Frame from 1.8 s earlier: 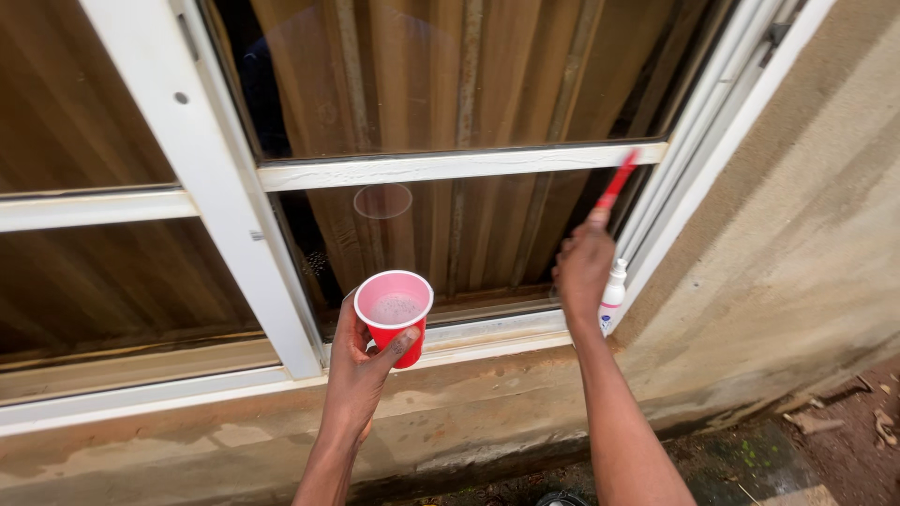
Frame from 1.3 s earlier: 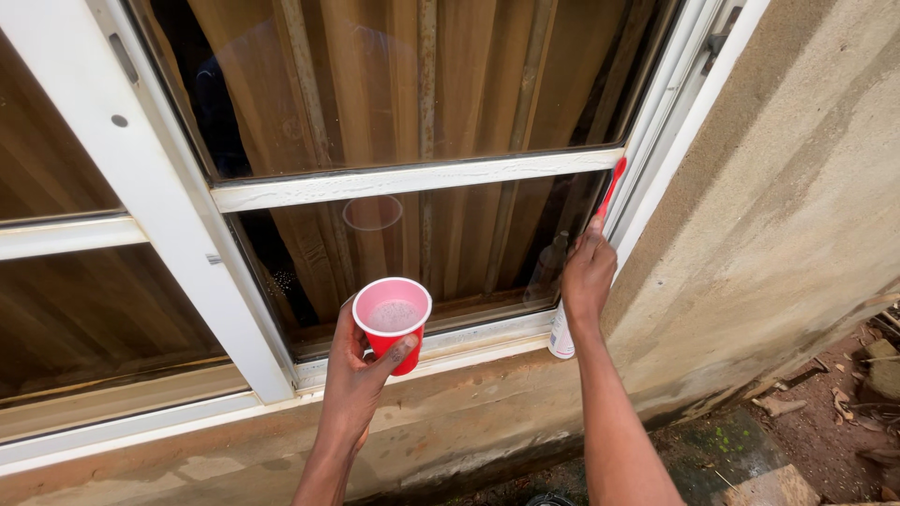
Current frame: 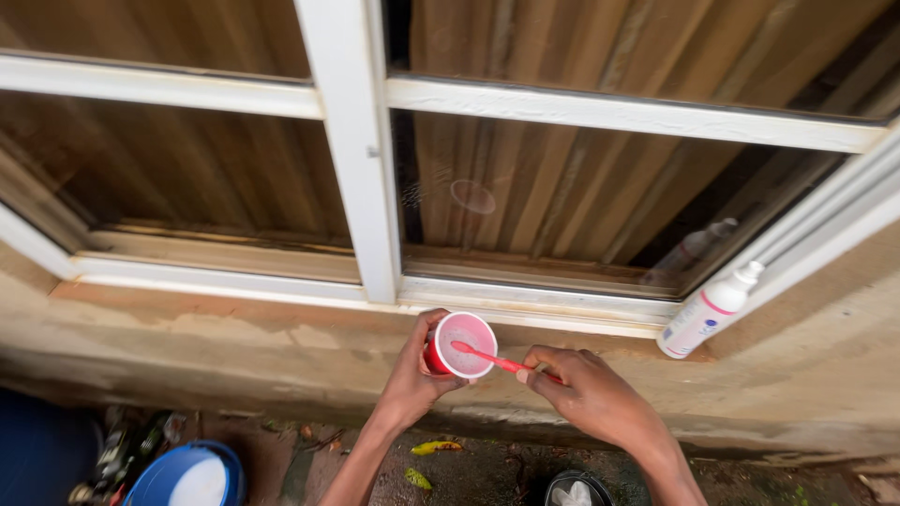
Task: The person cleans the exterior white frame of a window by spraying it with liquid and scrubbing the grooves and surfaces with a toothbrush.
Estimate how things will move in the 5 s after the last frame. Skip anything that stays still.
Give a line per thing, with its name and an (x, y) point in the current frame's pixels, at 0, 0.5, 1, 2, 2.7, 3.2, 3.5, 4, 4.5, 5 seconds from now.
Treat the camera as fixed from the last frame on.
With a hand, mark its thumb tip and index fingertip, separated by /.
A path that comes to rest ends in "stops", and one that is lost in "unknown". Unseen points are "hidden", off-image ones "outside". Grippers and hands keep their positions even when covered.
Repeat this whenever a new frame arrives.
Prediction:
red plastic cup: (458, 347) (413, 350) (385, 320) (386, 332) (383, 334) (379, 339) (376, 338) (370, 337) (358, 342) (385, 337)
red toothbrush: (503, 364) (453, 363) (441, 310) (439, 285) (475, 304) (443, 304) (540, 319) (485, 308) (478, 305) (500, 310)
left hand: (472, 386)/(452, 317) (430, 387)/(405, 320) (410, 340)/(372, 291) (407, 347)/(373, 308) (401, 351)/(370, 310) (397, 357)/(369, 317) (395, 356)/(365, 313) (386, 355)/(360, 314) (375, 360)/(346, 318) (402, 356)/(376, 316)
right hand: (529, 376)/(537, 380) (469, 367)/(477, 371) (472, 319)/(467, 334) (475, 300)/(463, 286) (500, 325)/(492, 310) (468, 328)/(465, 315) (553, 342)/(552, 331) (506, 338)/(499, 321) (500, 329)/(492, 315) (524, 340)/(516, 324)

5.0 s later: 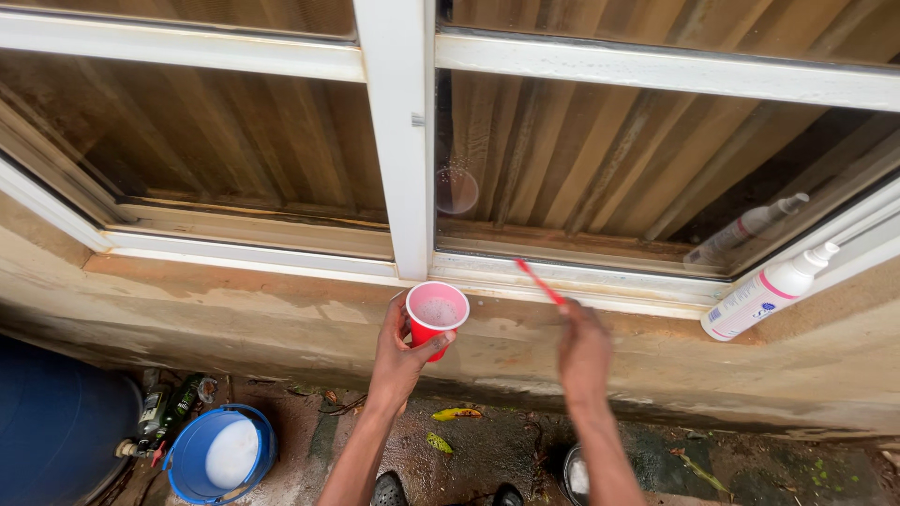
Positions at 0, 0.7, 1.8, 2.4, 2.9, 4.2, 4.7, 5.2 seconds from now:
red plastic cup: (436, 316) (500, 322) (413, 345) (386, 349) (478, 355) (581, 323) (589, 332) (589, 339)
red toothbrush: (548, 290) (656, 314) (527, 300) (440, 289) (533, 354) (759, 332) (715, 322) (640, 316)
white spray bottle with pink stripe: (764, 295) (764, 295) (536, 278) (443, 262) (449, 268) stops
left hand: (455, 336)/(425, 294) (518, 347)/(488, 295) (434, 363)/(398, 323) (407, 367)/(372, 325) (488, 394)/(469, 325) (600, 354)/(567, 293) (608, 363)/(578, 304) (610, 370)/(576, 309)
right hand: (573, 321)/(564, 304) (672, 342)/(668, 327) (515, 313)/(528, 293) (438, 300)/(458, 270) (561, 360)/(556, 354) (756, 359)/(749, 351) (726, 351)/(722, 340) (650, 348)/(638, 338)

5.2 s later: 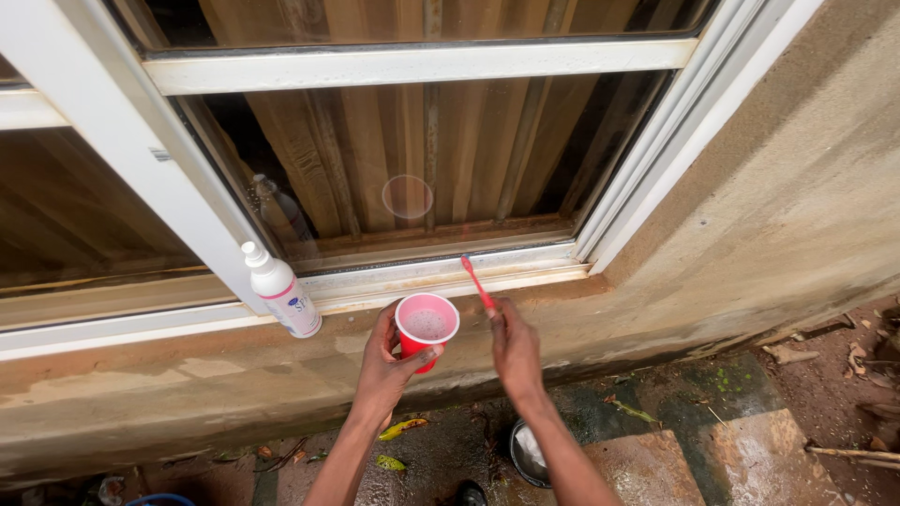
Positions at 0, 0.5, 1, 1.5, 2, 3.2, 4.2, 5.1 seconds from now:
red plastic cup: (425, 329) (401, 336) (421, 340) (427, 346) (434, 342) (383, 340) (453, 325) (389, 337)
red toothbrush: (482, 292) (534, 285) (537, 282) (593, 277) (531, 268) (445, 298) (490, 270) (426, 276)
left hand: (444, 353)/(412, 302) (422, 357)/(388, 310) (442, 362)/(410, 317) (449, 366)/(415, 325) (456, 362)/(416, 318) (408, 367)/(362, 317) (469, 357)/(438, 300) (413, 360)/(373, 314)
right hand: (495, 320)/(487, 312) (541, 317)/(534, 302) (553, 302)/(544, 289) (614, 287)/(607, 278) (560, 273)/(549, 262) (473, 301)/(467, 291) (516, 280)/(506, 265) (461, 289)/(441, 270)

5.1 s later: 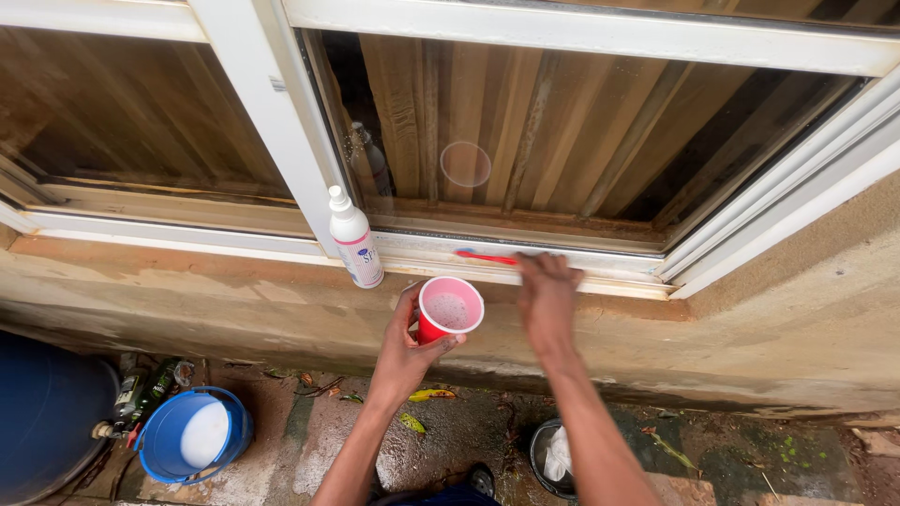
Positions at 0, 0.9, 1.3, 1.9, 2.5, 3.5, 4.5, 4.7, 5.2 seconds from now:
red plastic cup: (447, 311) (435, 305) (452, 300) (475, 290) (477, 289) (503, 293) (559, 295) (554, 296) (505, 293)
red toothbrush: (496, 259) (484, 255) (694, 308) (621, 277) (624, 278) (650, 267) (667, 322) (656, 305) (631, 266)
left hand: (466, 340)/(436, 284) (451, 332)/(424, 276) (465, 332)/(445, 271) (484, 326)/(471, 261) (485, 325)/(474, 261) (510, 331)/(498, 262) (574, 333)/(549, 263) (568, 331)/(543, 264) (521, 325)/(496, 261)
right hand: (530, 280)/(514, 255) (513, 276)/(503, 251) (709, 341)/(712, 325) (626, 273)/(611, 277) (634, 272)/(618, 274) (650, 267)/(635, 273) (676, 340)/(646, 336) (658, 304)/(648, 304) (637, 258)/(627, 260)

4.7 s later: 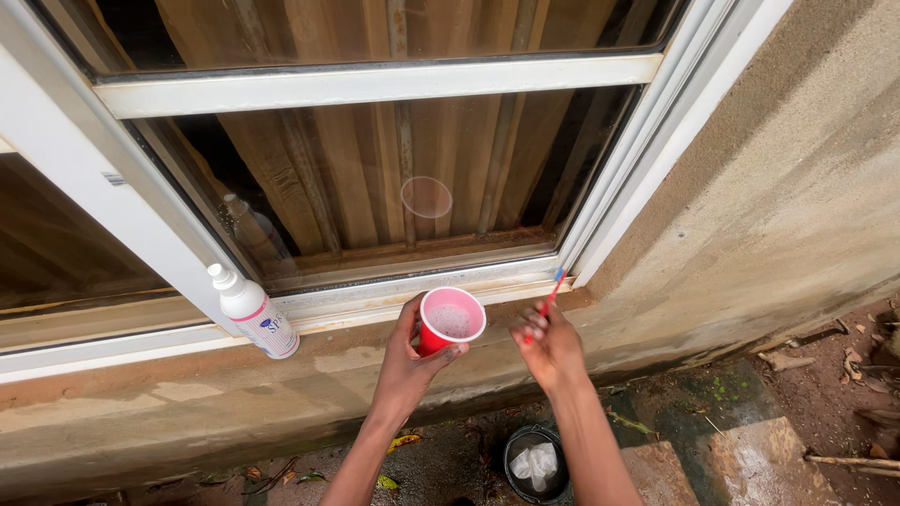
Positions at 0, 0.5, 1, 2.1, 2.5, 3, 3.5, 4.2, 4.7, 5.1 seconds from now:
red plastic cup: (450, 320) (404, 330) (404, 331) (400, 330) (398, 322) (403, 314) (405, 306) (407, 277) (423, 281) (442, 281)
red toothbrush: (547, 304) (521, 274) (522, 278) (531, 280) (541, 267) (539, 256) (552, 220) (575, 192) (583, 197) (563, 246)
left hand: (469, 350)/(434, 293) (424, 357)/(391, 302) (420, 362)/(394, 302) (416, 361)/(390, 301) (414, 355)/(390, 294) (419, 346)/(396, 286) (420, 337)/(397, 278) (423, 306)/(399, 249) (442, 311)/(414, 250) (460, 310)/(431, 251)
right hand: (549, 302)/(540, 304) (524, 266)/(515, 270) (527, 267)/(516, 271) (535, 269)/(526, 273) (540, 260)/(530, 265) (537, 246)/(522, 255) (551, 211)/(535, 223) (561, 186)/(546, 206) (565, 200)/(553, 219) (551, 252)/(544, 269)

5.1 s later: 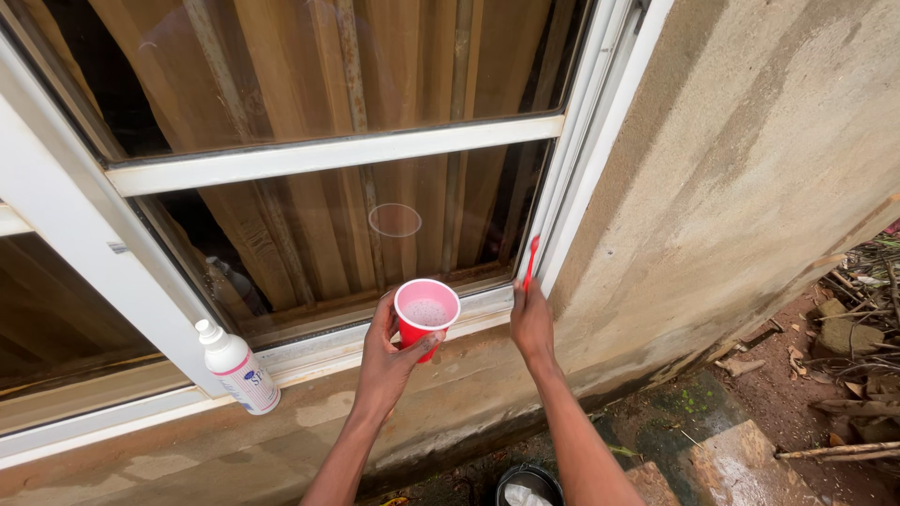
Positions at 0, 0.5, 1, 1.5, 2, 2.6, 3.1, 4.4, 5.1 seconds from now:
red plastic cup: (425, 315) (467, 331) (480, 312) (468, 320) (460, 305) (440, 293) (434, 295) (371, 279) (261, 341)
red toothbrush: (529, 271) (520, 325) (547, 281) (534, 262) (555, 193) (551, 221) (560, 189) (502, 187) (343, 207)
left hand: (445, 338)/(411, 289) (478, 370)/(456, 304) (504, 343)/(460, 290) (493, 343)/(450, 294) (485, 328)/(442, 281) (467, 316)/(421, 267) (461, 318)/(417, 268) (394, 301)/(359, 250) (289, 357)/(235, 311)
right hand: (519, 278)/(515, 295) (542, 332)/(550, 333) (562, 301)/(558, 308) (536, 281)/(520, 290) (553, 214)/(534, 223) (550, 242)/(532, 245) (554, 207)/(535, 221) (498, 209)/(493, 221) (341, 236)/(343, 256)

